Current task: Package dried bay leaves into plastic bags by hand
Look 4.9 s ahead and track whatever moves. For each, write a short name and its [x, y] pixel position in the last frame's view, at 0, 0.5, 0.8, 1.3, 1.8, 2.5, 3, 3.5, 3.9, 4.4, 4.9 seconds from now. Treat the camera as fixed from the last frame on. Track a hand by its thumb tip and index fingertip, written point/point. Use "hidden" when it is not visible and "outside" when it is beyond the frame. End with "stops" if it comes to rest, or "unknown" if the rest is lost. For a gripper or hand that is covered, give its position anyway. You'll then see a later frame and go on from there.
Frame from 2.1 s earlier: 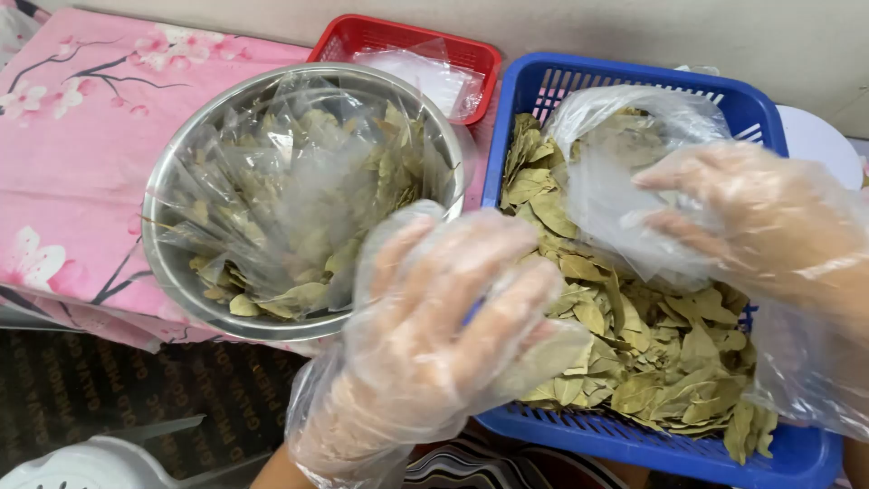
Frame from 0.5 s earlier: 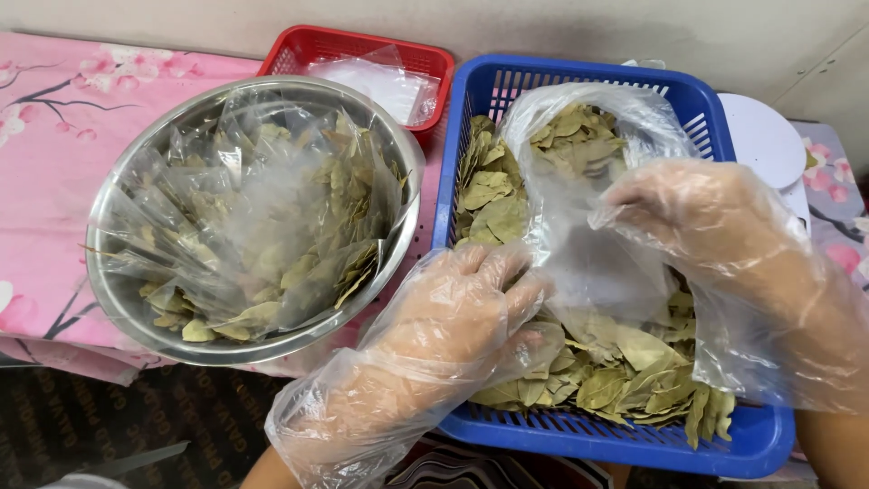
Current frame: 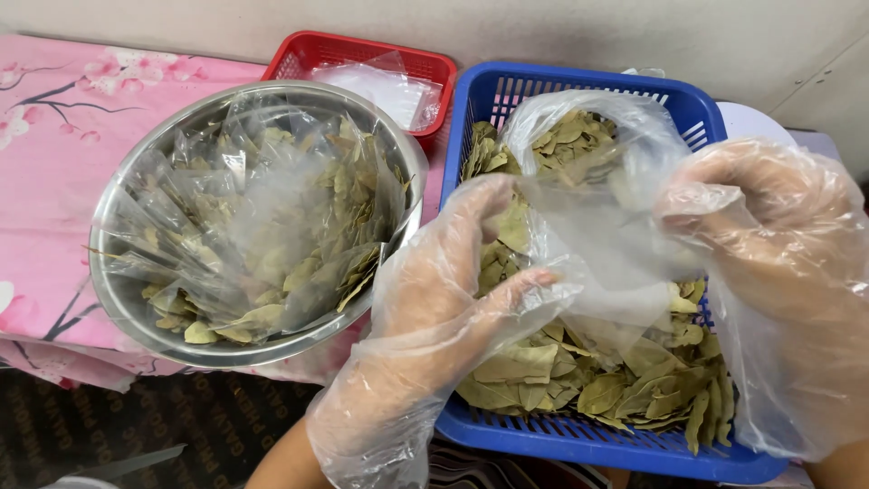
small clear plastic bag: [597, 238] [578, 254] [574, 260] [572, 258] [584, 263] [585, 276] [568, 288] [583, 292] [564, 279] [541, 262] [544, 260]
left hand: [552, 276]/[505, 179] [524, 248]/[512, 247] [546, 257]/[524, 200] [493, 235]/[493, 228] [539, 275]/[511, 239] [570, 283]/[577, 287] [545, 265]/[554, 255] [577, 307]/[584, 296] [555, 271]/[536, 266] [529, 241]/[531, 244] [535, 243]/[531, 250]
right hand: [659, 193]/[667, 210] [647, 203]/[640, 197] [595, 255]/[631, 246] [646, 275]/[637, 281] [628, 249]/[633, 235] [579, 368]/[664, 294] [577, 301]/[582, 267] [586, 284]/[588, 269] [614, 326]/[607, 295] [606, 368]/[606, 326] [521, 409]/[516, 316]

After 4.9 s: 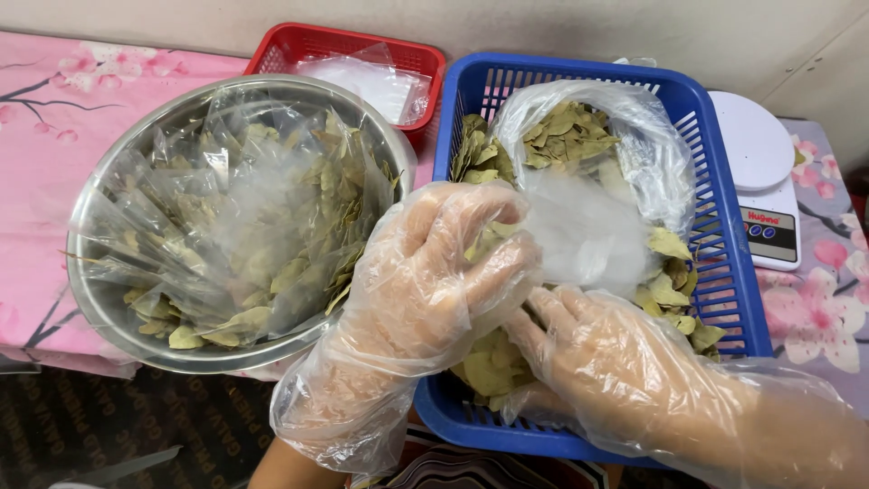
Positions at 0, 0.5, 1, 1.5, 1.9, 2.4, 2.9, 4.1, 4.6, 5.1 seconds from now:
small clear plastic bag: [532, 258] [533, 257] [531, 256] [529, 249] [532, 251] [519, 238] [517, 242] [526, 256] [534, 259] [539, 256]
bunch of dried bay leaves: hidden [512, 354] [545, 361] [590, 208] [537, 247] [533, 252] [535, 259] [540, 270] [548, 273] hidden
bunch of dried bay leaves: hidden hidden hidden hidden hidden hidden [505, 358] [699, 229] [701, 153] [576, 198]
left hand: [523, 241]/[519, 249] [525, 245]/[516, 246] [529, 242]/[516, 244] [528, 249]/[525, 245] [526, 252]/[513, 241] [511, 223]/[503, 225] [518, 230]/[507, 231] [508, 245]/[517, 249] [526, 249]/[527, 255] [540, 256]/[529, 205]
right hand: [514, 406]/[508, 313] [514, 397]/[484, 313] [552, 377]/[540, 355] [601, 227]/[606, 185] [595, 245]/[578, 211] [524, 405]/[530, 310] [509, 388]/[494, 353] [724, 242]/[720, 217] [723, 150]/[712, 149] [594, 224]/[596, 184]

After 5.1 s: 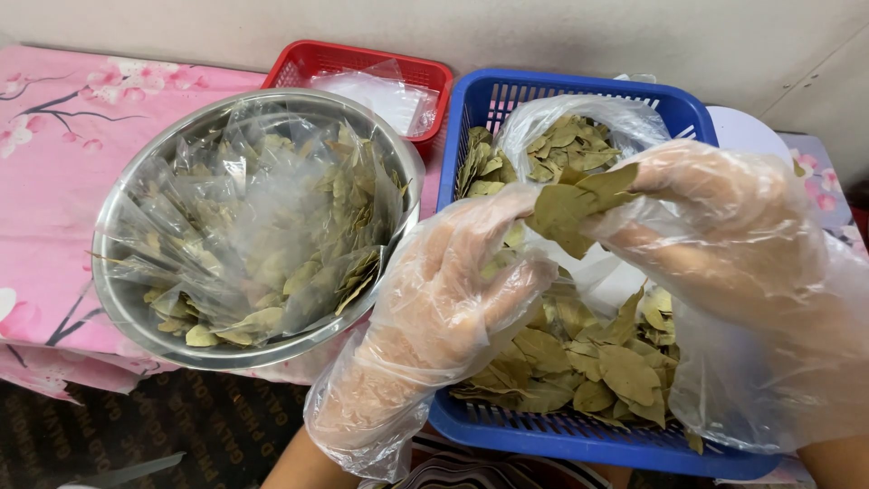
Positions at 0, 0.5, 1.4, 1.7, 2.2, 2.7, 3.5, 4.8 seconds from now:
small clear plastic bag: [540, 261] [538, 263] [548, 265] [539, 262] [537, 262] [524, 239] [540, 251] [528, 255]
bunch of dried bay leaves: [577, 206] [541, 236] [556, 252] [567, 239] [533, 256] [533, 235] hidden hidden
bunch of dried bay leaves: hidden hidden hidden hidden hidden hidden [626, 236] [563, 250]
left hand: [542, 261]/[531, 212] [532, 268]/[517, 202] [532, 272]/[521, 271] [531, 270]/[531, 257] [531, 271]/[532, 262] [510, 247]/[498, 203] [522, 263]/[522, 255] [515, 270]/[511, 258]
right hand: [594, 232]/[596, 194] [598, 247]/[580, 227] [595, 255]/[595, 231] [601, 241]/[598, 202] [565, 247]/[547, 230] [540, 359]/[539, 295] [662, 251]/[646, 220] [619, 225]/[616, 215]

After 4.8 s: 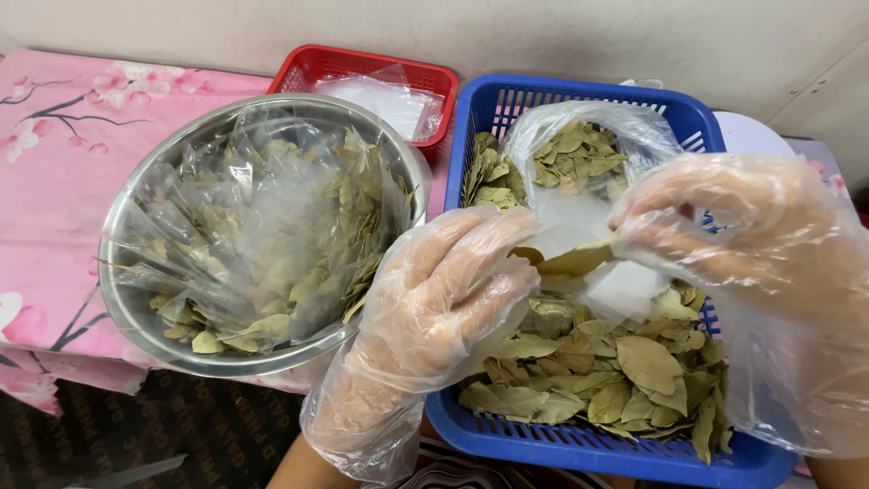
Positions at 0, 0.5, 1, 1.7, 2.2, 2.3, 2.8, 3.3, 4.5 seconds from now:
small clear plastic bag: [540, 265] [545, 264] [551, 267] [554, 267] [548, 272] [547, 274] [546, 259] [456, 241] [348, 257]
bunch of dried bay leaves: [573, 258] [621, 225] [571, 256] [554, 277] [553, 292] [557, 290] [553, 266] [456, 248] hidden
left hand: [528, 279]/[523, 268] [531, 268]/[530, 259] [536, 284]/[535, 269] [541, 281]/[541, 270] [541, 279]/[539, 265] [542, 275]/[539, 261] [550, 294]/[493, 192] [453, 256]/[427, 240] [406, 289]/[337, 251]
right hand: [631, 233]/[627, 223] [733, 200]/[704, 188] [624, 239]/[625, 223] [588, 260]/[594, 249] [616, 259]/[621, 279] [620, 273]/[586, 255] [611, 220]/[605, 211] [580, 251]/[574, 203] [556, 309]/[549, 279]

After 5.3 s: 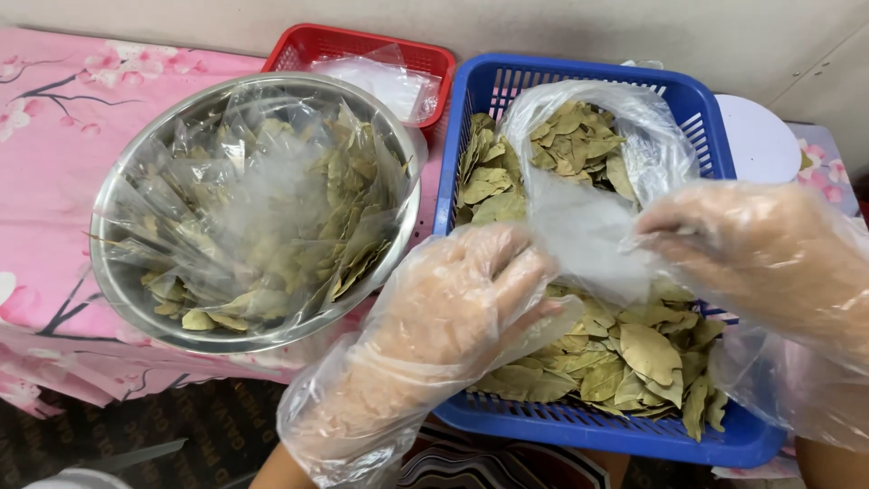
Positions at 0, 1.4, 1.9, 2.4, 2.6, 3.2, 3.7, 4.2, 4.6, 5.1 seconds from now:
small clear plastic bag: [591, 242] [609, 223] [596, 270] [593, 314] [605, 299] [552, 269] [546, 256] [549, 245] [553, 244] [592, 238]
bunch of dried bay leaves: hidden hidden hidden hidden hidden hidden hidden [557, 350] [624, 313] [651, 240]
left hand: [560, 295]/[540, 259] [530, 254]/[508, 255] [587, 267]/[567, 253] [566, 283]/[577, 275] [586, 315]/[568, 284] [531, 229]/[554, 223] [520, 211]/[536, 231] [512, 220]/[541, 232] [527, 224]/[542, 232] [574, 240]/[582, 237]
right hand: [650, 251]/[642, 232] [692, 244]/[678, 256] [613, 353]/[655, 297] [658, 355]/[634, 310] [636, 300]/[640, 253] [577, 384]/[600, 322] [548, 393]/[540, 331] [561, 382]/[573, 352] [670, 332]/[644, 285] [697, 273]/[689, 224]

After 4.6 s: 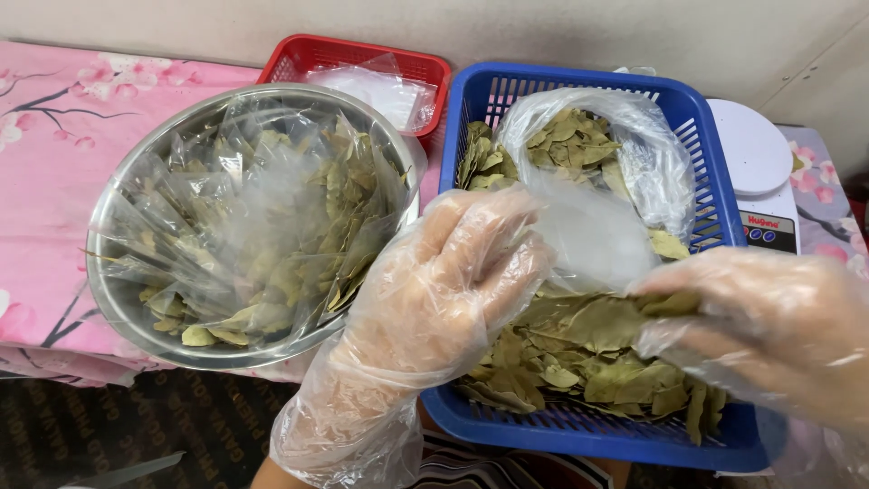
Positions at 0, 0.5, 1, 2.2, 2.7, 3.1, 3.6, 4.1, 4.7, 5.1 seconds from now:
small clear plastic bag: [543, 258] [582, 251] [579, 265] [562, 247] [529, 230] [539, 241] [544, 245] [565, 242] [551, 233] [563, 239]
bunch of dried bay leaves: [618, 319] [642, 247] [613, 258] [569, 251] [537, 224] [546, 237] [551, 241] [565, 242] [541, 246] [546, 246]
bunch of dried bay leaves: hidden hidden hidden hidden hidden [575, 350] [697, 252] [658, 169] [594, 220] [597, 233]
left hand: [518, 236]/[533, 244] [565, 251]/[573, 248] [573, 274]/[592, 269] [561, 273]/[561, 201] [532, 252]/[522, 176] [539, 262]/[535, 183] [543, 258]/[553, 182] [569, 265]/[571, 183] [560, 251]/[558, 178] [564, 262]/[558, 186]
right hand: [663, 338]/[637, 291] [688, 279]/[679, 231] [624, 290]/[626, 253] [604, 215]/[601, 198] [653, 260]/[625, 236] [573, 360]/[591, 333] [684, 279]/[665, 261] [616, 187]/[621, 163] [600, 230]/[621, 226] [600, 247]/[603, 198]

